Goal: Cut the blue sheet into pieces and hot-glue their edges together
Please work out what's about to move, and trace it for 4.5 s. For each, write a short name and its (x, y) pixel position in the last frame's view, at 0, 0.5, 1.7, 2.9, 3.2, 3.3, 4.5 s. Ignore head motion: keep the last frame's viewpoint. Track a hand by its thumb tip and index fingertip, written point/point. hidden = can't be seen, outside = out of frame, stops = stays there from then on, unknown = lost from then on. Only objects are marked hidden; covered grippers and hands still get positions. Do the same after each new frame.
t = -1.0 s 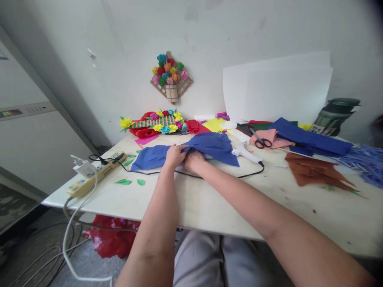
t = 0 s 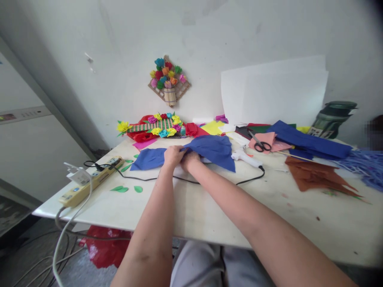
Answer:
left hand: (188, 148)/(185, 151) (190, 148)/(186, 150) (189, 162)/(193, 158) (196, 152)/(190, 145) (201, 151)/(192, 144) (201, 153)/(193, 145) (201, 156)/(197, 149)

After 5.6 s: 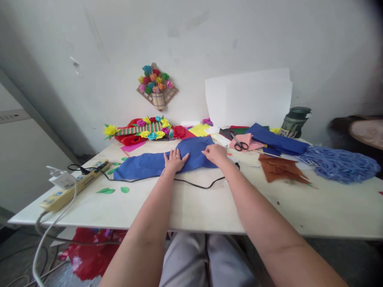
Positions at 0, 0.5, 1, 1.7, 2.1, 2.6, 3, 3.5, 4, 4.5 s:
white hot glue gun: (223, 156) (223, 156) (223, 156) (223, 156) (223, 156) (223, 153) (223, 152) (226, 140) (207, 143) (213, 143)
right hand: (202, 150)/(206, 152) (200, 156)/(210, 154) (196, 160)/(205, 159) (195, 163)/(202, 159) (190, 165)/(188, 158) (209, 151)/(209, 150) (227, 157)/(228, 153) (225, 147)/(228, 144) (199, 149)/(198, 150) (206, 149)/(207, 150)

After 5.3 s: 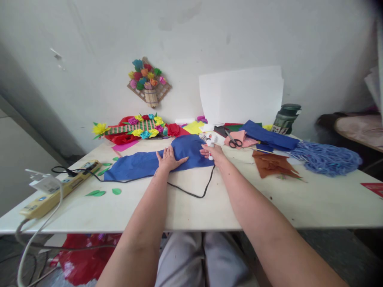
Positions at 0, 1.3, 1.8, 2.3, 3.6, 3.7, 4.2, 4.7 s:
white hot glue gun: (209, 140) (217, 138) (219, 139) (217, 141) (225, 136) (226, 136) (226, 134) (228, 134)
left hand: (186, 157)/(171, 146) (191, 167)/(190, 160) (193, 166)/(193, 161) (194, 167)/(193, 160) (188, 160)/(189, 156) (188, 158)/(188, 157) (186, 151)/(182, 153) (184, 149)/(180, 151)
right hand: (202, 145)/(202, 146) (209, 143)/(210, 143) (212, 145)/(218, 147) (213, 154)/(215, 148) unknown

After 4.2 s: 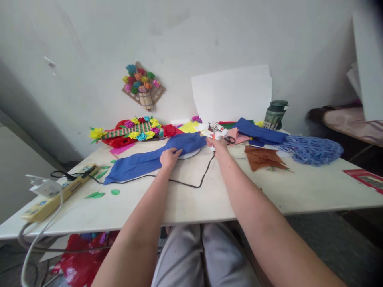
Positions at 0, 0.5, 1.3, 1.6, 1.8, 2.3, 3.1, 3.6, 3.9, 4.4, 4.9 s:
white hot glue gun: (218, 132) (219, 131) (208, 145) (206, 146) (206, 147) (204, 147) (203, 147) (207, 146) (206, 146) (207, 146) (210, 145)
left hand: (181, 150)/(178, 152) (180, 149)/(176, 151) (176, 150)/(175, 146) (175, 151)/(175, 144) (175, 152)/(179, 147) (179, 155)/(181, 150) stops
right hand: (208, 138)/(211, 135) (208, 137)/(210, 135) (205, 150)/(207, 155) (205, 151)/(208, 156) (203, 153)/(208, 157) (201, 152)/(209, 157) (201, 152)/(210, 157) (204, 150)/(214, 156) (203, 150)/(210, 155) (204, 151)/(213, 157) (207, 150)/(216, 154)

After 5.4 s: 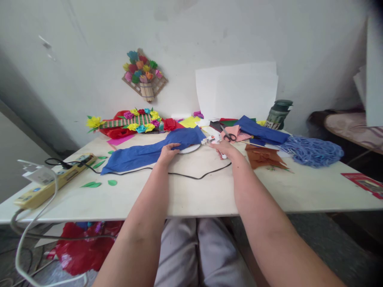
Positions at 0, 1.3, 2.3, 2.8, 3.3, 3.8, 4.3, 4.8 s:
white hot glue gun: (212, 140) (208, 142) (211, 140) (213, 139) (208, 142) (202, 143) (202, 143) (211, 134)
left hand: (180, 150)/(180, 145) (180, 150)/(180, 145) (179, 150)/(180, 145) (180, 150)/(180, 145) (180, 150)/(180, 145) (180, 150)/(180, 145) (180, 150)/(180, 145) (182, 148)/(175, 136)
right hand: (208, 144)/(216, 147) (203, 146)/(210, 153) (206, 143)/(214, 150) (208, 143)/(215, 149) (203, 147)/(212, 152) (199, 148)/(209, 153) (199, 148)/(208, 152) (208, 137)/(213, 147)

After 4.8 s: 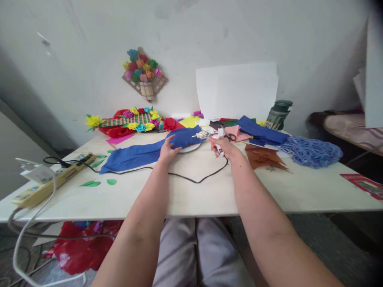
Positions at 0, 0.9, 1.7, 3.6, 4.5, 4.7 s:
white hot glue gun: (211, 134) (218, 129) (219, 128) (217, 133) (208, 134) (208, 134)
left hand: (181, 148)/(175, 135) (186, 152)/(187, 152) (192, 151)/(192, 143) (199, 164)/(200, 151) (191, 156)/(191, 151) (192, 157)/(191, 149)
right hand: (208, 137)/(213, 147) (213, 128)/(211, 129) (211, 129)/(210, 129) (208, 135)/(208, 135) (201, 136)/(201, 139) (201, 137)/(200, 141)

